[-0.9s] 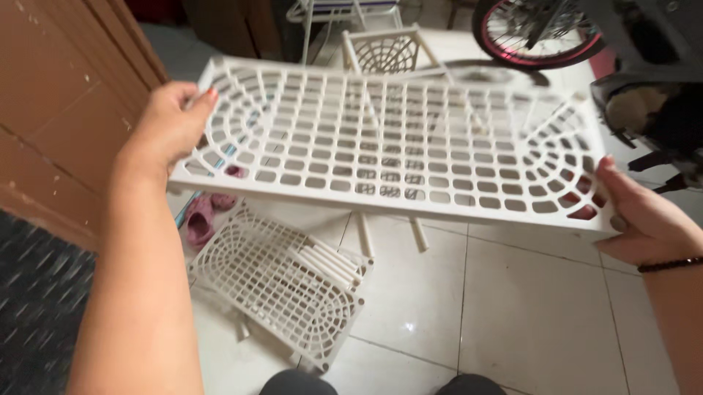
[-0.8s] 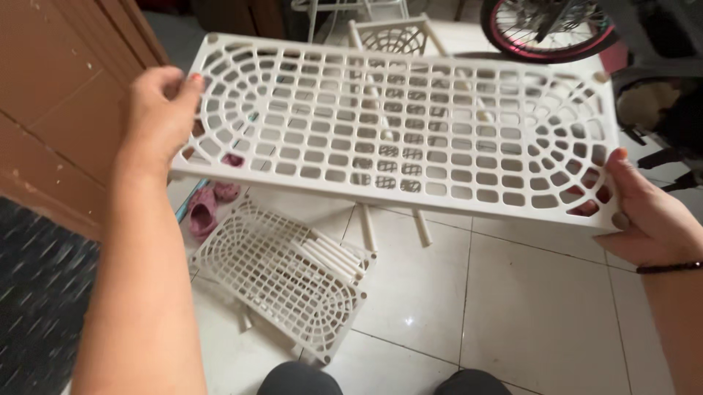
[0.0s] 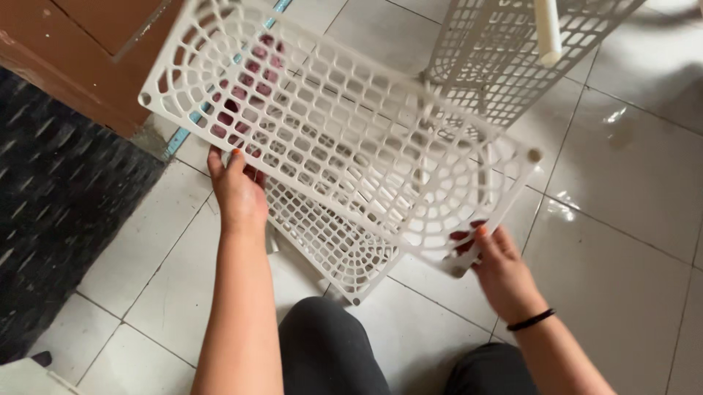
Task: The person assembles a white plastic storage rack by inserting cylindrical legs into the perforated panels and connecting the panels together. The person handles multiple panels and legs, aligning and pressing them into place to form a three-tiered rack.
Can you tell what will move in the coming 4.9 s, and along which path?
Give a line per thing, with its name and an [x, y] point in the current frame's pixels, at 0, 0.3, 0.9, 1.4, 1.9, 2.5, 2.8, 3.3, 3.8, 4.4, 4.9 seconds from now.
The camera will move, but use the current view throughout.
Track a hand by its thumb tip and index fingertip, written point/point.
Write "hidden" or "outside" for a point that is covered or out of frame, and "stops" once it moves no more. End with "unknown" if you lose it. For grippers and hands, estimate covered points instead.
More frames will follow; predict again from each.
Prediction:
white perforated plastic panel: [335, 132] [323, 157] [309, 199] [302, 195] [308, 188] [301, 189] stops
white cylindrical plastic leg: [546, 24] [546, 24] [546, 24] [546, 24] [546, 24] [546, 24] [546, 24] [610, 62] [600, 101] [612, 121] [680, 158]
partly assembled white plastic rack: [511, 55] [511, 55] [511, 55] [511, 55] [511, 55] [511, 55] [511, 55] [570, 36] [568, 59] [566, 78] [545, 78]
left hand: [241, 153]/[223, 135] [252, 177]/[239, 164] [261, 208]/[252, 201] [284, 197]/[263, 193] [385, 222]/[383, 207] [442, 66]/[437, 67] outside [590, 4]/[516, 17] outside/[511, 29] [546, 4]/[515, 36] [543, 1]/[517, 28]
right hand: [484, 228]/[469, 225] [432, 244]/[427, 247] [394, 272]/[392, 277] [383, 265]/[408, 247] [373, 257]/[375, 226] [476, 94]/[472, 84] [584, 21]/[539, 18] [561, 104]/[571, 92] [544, 131]/[562, 136] [555, 143]/[555, 165] [627, 130]/[579, 154]

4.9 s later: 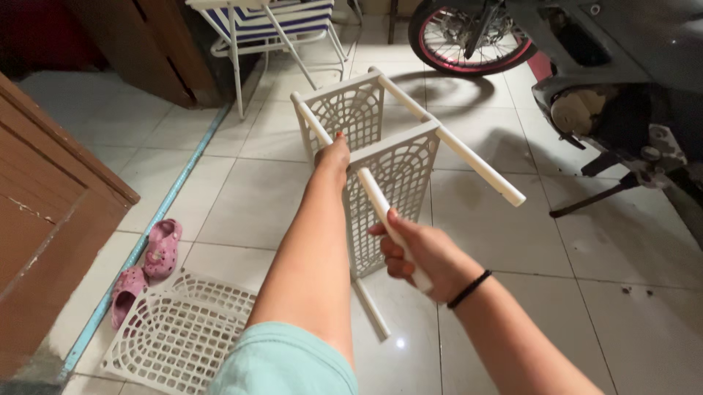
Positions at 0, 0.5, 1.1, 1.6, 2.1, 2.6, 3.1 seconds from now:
white cylindrical plastic leg: [393, 228] [402, 215] [314, 237] [270, 288] [250, 294] [252, 296] [254, 298]
partly assembled white plastic rack: [376, 170] [376, 174] [346, 228] stops
left hand: [339, 130]/[338, 148] [332, 125]/[317, 146] [284, 221]/[279, 205] [249, 291]/[235, 271] [257, 297]/[232, 281] [257, 310]/[258, 295] [233, 272]/[228, 267]
right hand: [391, 208]/[373, 234] [400, 206]/[384, 222] [318, 264]/[315, 239] [289, 314]/[285, 292] [279, 308]/[272, 294] [267, 308]/[266, 300] [244, 276]/[245, 270]

